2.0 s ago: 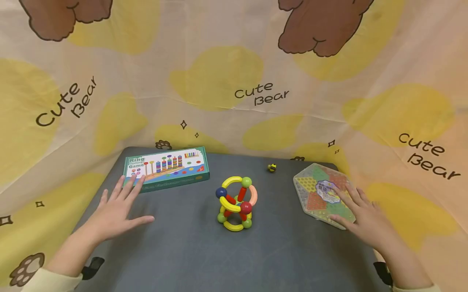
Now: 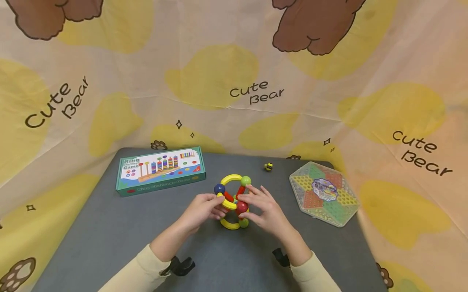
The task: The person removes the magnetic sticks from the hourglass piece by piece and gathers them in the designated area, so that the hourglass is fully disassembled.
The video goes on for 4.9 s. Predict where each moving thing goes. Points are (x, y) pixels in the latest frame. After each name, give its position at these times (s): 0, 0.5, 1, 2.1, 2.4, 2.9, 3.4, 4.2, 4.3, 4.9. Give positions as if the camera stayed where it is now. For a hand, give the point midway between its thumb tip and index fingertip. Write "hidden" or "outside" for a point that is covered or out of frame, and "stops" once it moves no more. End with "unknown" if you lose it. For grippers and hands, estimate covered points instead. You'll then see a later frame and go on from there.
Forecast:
yellow curved magnetic stick: (227, 204) (226, 202) (223, 200) (221, 200) (222, 202) (208, 196) (188, 196) (171, 201) stops
left hand: (224, 203) (225, 202) (223, 200) (221, 200) (221, 202) (205, 195) (184, 194) (166, 200) stops
right hand: (237, 210) (236, 211) (235, 210) (218, 186) stops

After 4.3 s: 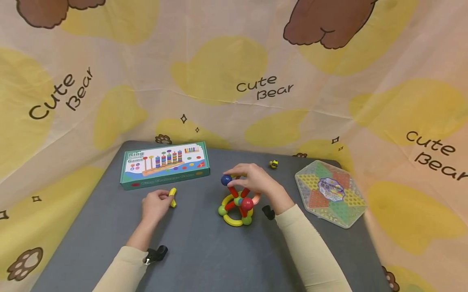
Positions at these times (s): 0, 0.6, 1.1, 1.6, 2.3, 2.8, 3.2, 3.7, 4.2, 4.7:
yellow curved magnetic stick: hidden hidden (236, 174) (238, 172) (239, 174) (237, 174) (224, 178) (218, 185) (213, 192) (214, 190)
red magnetic ball: (247, 204) (247, 204) (247, 204) (247, 204) (247, 204) (257, 205) (258, 203) stops
left hand: (168, 196) (166, 196) (199, 180) (224, 181) (224, 184) (222, 186) (224, 192) (220, 188) (207, 189) (207, 196)
right hand: (224, 182) (224, 182) (226, 179) (228, 176) (246, 175) (250, 198) stops

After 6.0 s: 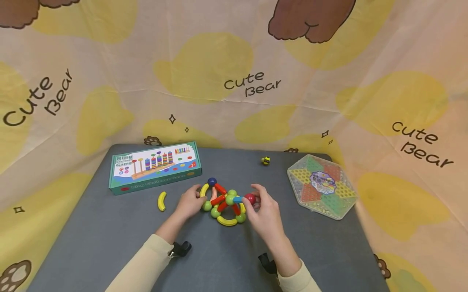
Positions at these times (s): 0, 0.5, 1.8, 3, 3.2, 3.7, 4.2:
yellow curved magnetic stick: (203, 190) (203, 190) (203, 182) (215, 180) stops
left hand: (201, 192) (205, 194) (206, 186) (222, 176) (223, 176) (221, 175) (216, 172)

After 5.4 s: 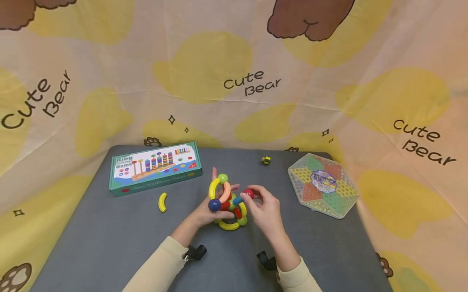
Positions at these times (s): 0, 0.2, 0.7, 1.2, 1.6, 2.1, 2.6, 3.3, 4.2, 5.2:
yellow curved magnetic stick: (212, 188) (212, 187) (213, 188) (213, 188) (213, 188) (214, 188) (214, 188) (215, 188) (221, 194) (215, 188)
red magnetic ball: (249, 194) (249, 193) (252, 190) (253, 174) (245, 173) stops
left hand: (221, 190) (223, 187) (226, 187) (234, 199) (234, 198) (234, 198) (235, 197) (236, 197) (232, 198) (234, 192)
right hand: (241, 192) (242, 193) (248, 186) (249, 172) (241, 173) (240, 172) (245, 171) (234, 179) (225, 188) (230, 178)

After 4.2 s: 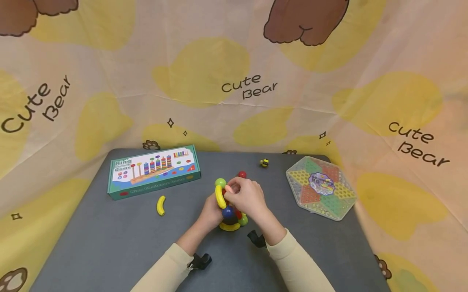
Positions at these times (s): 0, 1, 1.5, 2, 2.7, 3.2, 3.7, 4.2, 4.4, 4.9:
yellow curved magnetic stick: (219, 196) (213, 191) (216, 186) (215, 185) (217, 183) (219, 185) (222, 184) stops
left hand: (230, 200) (232, 194) (229, 200) (229, 195) (224, 196) (223, 199) (218, 192) (220, 188) (225, 189) (224, 189)
right hand: (223, 190) (227, 180) (217, 199) (227, 180) (226, 176) (222, 186) (220, 191) (221, 189) (222, 188) (222, 204)

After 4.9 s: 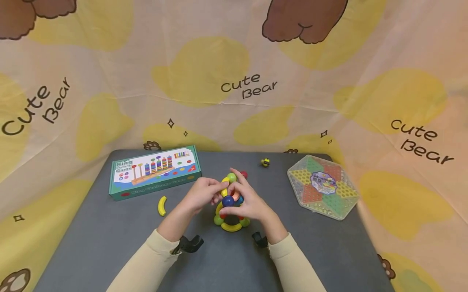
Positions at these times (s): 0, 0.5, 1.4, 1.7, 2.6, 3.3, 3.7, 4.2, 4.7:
yellow curved magnetic stick: (224, 186) (222, 186) (216, 181) (214, 185) (181, 202) (183, 200) (177, 204) (178, 205) (167, 206)
left hand: (224, 190) (221, 191) (215, 186) (213, 190) (170, 202) (178, 208) (171, 206) (178, 206) (168, 207)

